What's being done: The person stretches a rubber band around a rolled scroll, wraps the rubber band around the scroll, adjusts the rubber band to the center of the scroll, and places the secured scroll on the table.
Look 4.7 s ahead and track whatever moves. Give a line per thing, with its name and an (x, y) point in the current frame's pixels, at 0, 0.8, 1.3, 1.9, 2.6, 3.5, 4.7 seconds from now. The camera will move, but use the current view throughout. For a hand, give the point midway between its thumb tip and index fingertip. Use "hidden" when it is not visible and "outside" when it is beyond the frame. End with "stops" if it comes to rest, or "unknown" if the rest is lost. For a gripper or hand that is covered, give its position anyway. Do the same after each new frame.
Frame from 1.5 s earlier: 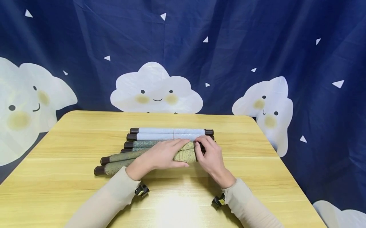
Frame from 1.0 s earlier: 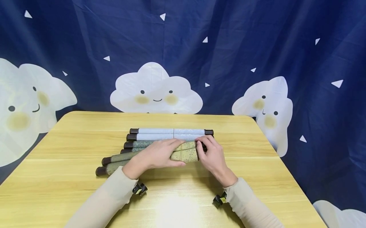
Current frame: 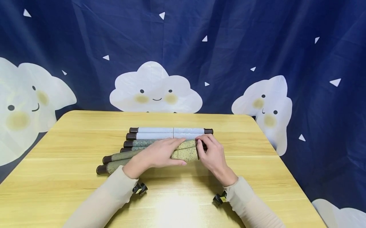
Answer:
thin rubber band: (178, 153) (177, 152) (176, 154) (174, 156) (173, 154) (171, 155) (169, 155)
left hand: (185, 150) (177, 152) (182, 152) (179, 154) (176, 153) (171, 154) (170, 154)

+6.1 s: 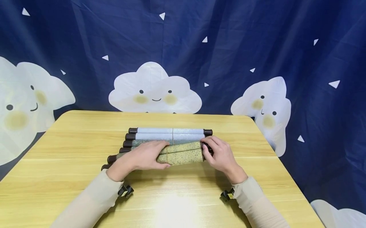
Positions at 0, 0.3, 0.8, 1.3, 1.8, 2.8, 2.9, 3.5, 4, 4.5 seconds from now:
yellow-green patterned scroll: (159, 156) (159, 157) (160, 156) (161, 156) (162, 156) (163, 157) (163, 157) (166, 158) (169, 162) (169, 164)
thin rubber band: (167, 155) (166, 157) (167, 155) (166, 155) (166, 156) (164, 157) (164, 157) (170, 158) (173, 162) (174, 164)
left hand: (169, 154) (172, 154) (169, 155) (166, 156) (173, 153) (161, 158) (161, 158) (166, 159) (170, 163) (170, 165)
right hand: (202, 144) (202, 144) (203, 143) (204, 143) (204, 142) (206, 142) (205, 143) (206, 159) (209, 161) (208, 164)

